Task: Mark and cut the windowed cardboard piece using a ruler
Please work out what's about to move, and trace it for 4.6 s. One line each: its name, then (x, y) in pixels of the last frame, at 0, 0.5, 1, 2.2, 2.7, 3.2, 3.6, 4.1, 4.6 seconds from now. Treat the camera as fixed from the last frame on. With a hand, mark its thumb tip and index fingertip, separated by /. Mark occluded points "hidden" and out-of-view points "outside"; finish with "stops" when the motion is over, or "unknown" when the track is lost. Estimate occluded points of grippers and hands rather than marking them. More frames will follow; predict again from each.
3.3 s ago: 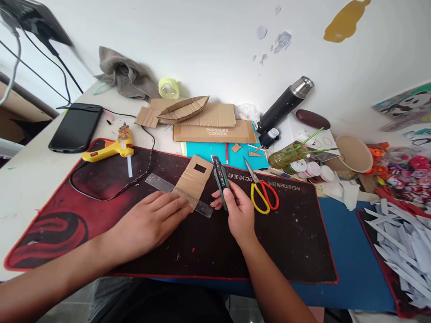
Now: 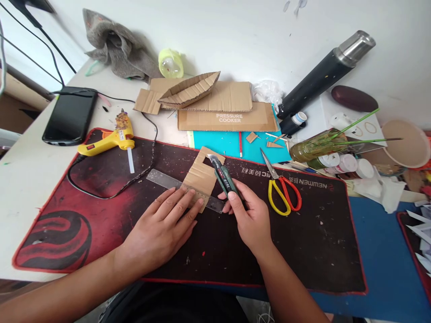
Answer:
green and black utility knife: (225, 179) (225, 178) (224, 179) (215, 196) (211, 194) (207, 194) (208, 194) (211, 195) (214, 196)
right hand: (230, 191)/(223, 181) (229, 191)/(223, 180) (229, 191)/(223, 180) (225, 208)/(217, 190) (231, 208)/(214, 188) (241, 210)/(211, 188) (242, 212)/(212, 188) (247, 215)/(214, 190) (250, 220)/(217, 192)

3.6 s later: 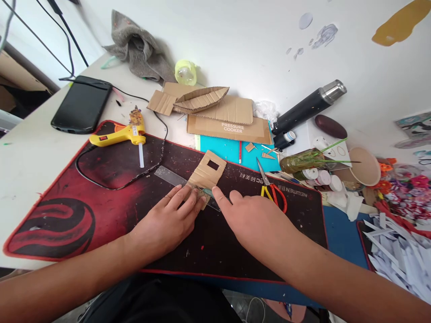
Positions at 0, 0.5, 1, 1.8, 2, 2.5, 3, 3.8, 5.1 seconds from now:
green and black utility knife: (211, 193) (213, 195) (215, 196) (218, 197) (219, 198) (219, 198) stops
right hand: (240, 211)/(214, 188) (244, 214)/(215, 190) (246, 218)/(218, 192) (251, 214)/(221, 192) (252, 215)/(221, 192) (252, 216)/(222, 192) (253, 218)/(223, 193) (244, 212)/(226, 193) (242, 215)/(225, 195)

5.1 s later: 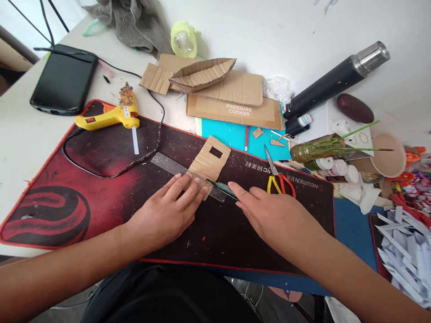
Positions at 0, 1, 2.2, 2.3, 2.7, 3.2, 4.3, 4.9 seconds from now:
right hand: (247, 206)/(229, 185) (247, 200)/(226, 180) (247, 202)/(227, 181) (250, 204)/(226, 182) (259, 205)/(227, 182) (257, 208)/(227, 184) (253, 207)/(230, 184) (259, 207)/(227, 182)

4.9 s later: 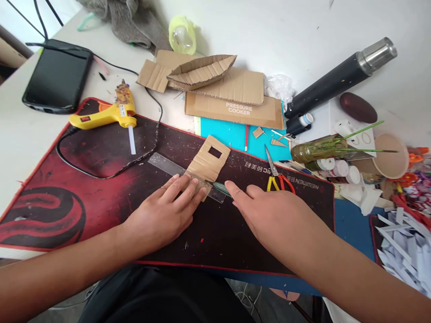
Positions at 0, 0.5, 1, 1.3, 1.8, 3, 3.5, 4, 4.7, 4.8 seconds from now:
green and black utility knife: (223, 188) (225, 183) (219, 187) (219, 187) (217, 186) (217, 187) (218, 188) (219, 185) (213, 183) (213, 183)
right hand: (258, 209)/(226, 183) (253, 203)/(227, 177) (240, 203)/(223, 182) (239, 202)/(223, 182) (234, 202)/(222, 182) (252, 210)/(221, 182) (252, 209)/(222, 184) (244, 204)/(223, 179) (237, 201)/(218, 179) (240, 201)/(217, 179)

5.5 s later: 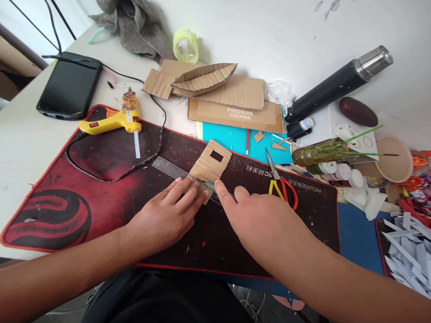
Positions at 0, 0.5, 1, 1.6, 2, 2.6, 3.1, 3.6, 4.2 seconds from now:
green and black utility knife: (212, 187) (217, 189) (220, 191) (223, 193) (223, 191) (216, 186) (211, 185) (217, 189) (223, 192)
right hand: (245, 214)/(214, 184) (253, 221)/(218, 187) (258, 223)/(222, 186) (260, 217)/(227, 188) (250, 209)/(229, 184) (236, 202)/(220, 181) (242, 205)/(216, 180) (254, 216)/(220, 184) (254, 219)/(224, 186)

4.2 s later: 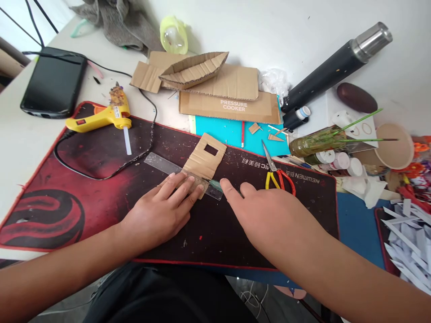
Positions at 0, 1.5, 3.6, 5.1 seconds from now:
green and black utility knife: (218, 186) (216, 146) (223, 143) (221, 147)
clear plastic ruler: (183, 175) (178, 203) hidden (211, 196)
cardboard piece with window cutout: (203, 162) (205, 171) (198, 171) (197, 166)
right hand: (250, 211)/(219, 180) (218, 156)/(214, 141) (223, 154)/(222, 139) (222, 154)/(217, 139)

